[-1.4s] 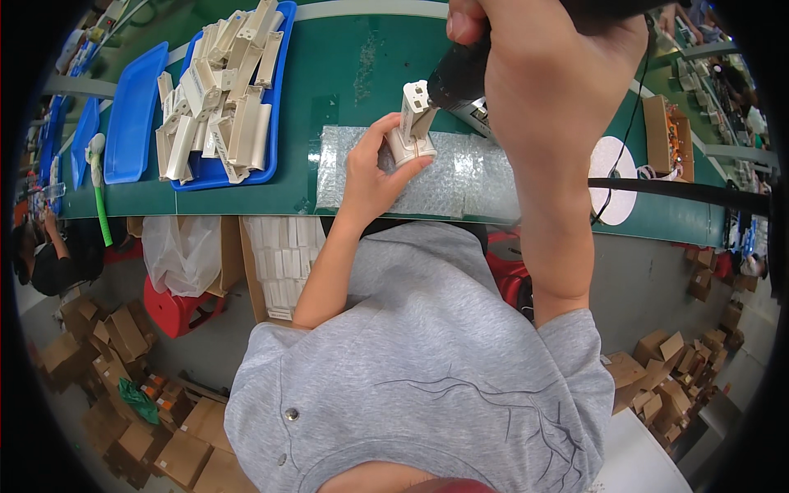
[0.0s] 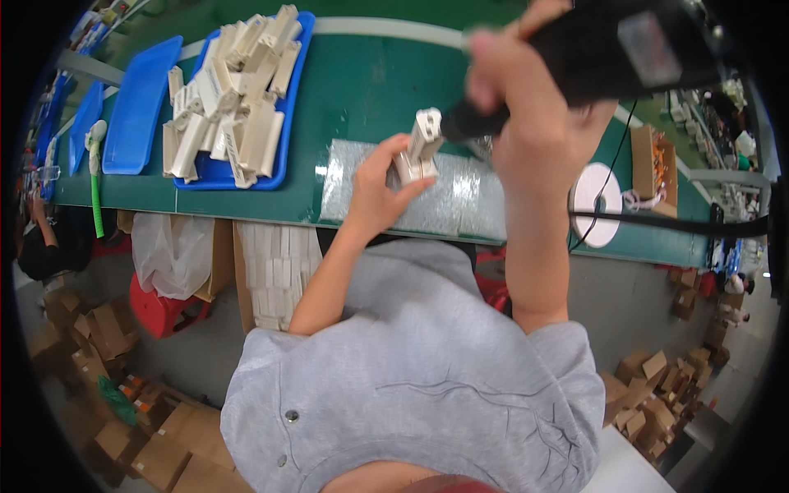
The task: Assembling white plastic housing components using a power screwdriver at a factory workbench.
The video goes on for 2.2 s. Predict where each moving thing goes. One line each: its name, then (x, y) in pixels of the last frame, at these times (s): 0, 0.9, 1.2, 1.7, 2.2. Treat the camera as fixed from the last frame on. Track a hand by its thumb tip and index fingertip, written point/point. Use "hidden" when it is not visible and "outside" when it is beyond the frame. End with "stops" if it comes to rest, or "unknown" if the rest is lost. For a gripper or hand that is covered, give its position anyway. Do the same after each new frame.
white plastic housing assembly: (420, 148) outside outside outside outside
black power screwdriver: (586, 62) (670, 192) stops
left hand: (429, 182)/(409, 142) outside outside outside outside
right hand: (478, 27)/(503, 41) (542, 194)/(552, 184) (546, 192)/(546, 188) (543, 207)/(545, 203) (541, 198)/(545, 195)

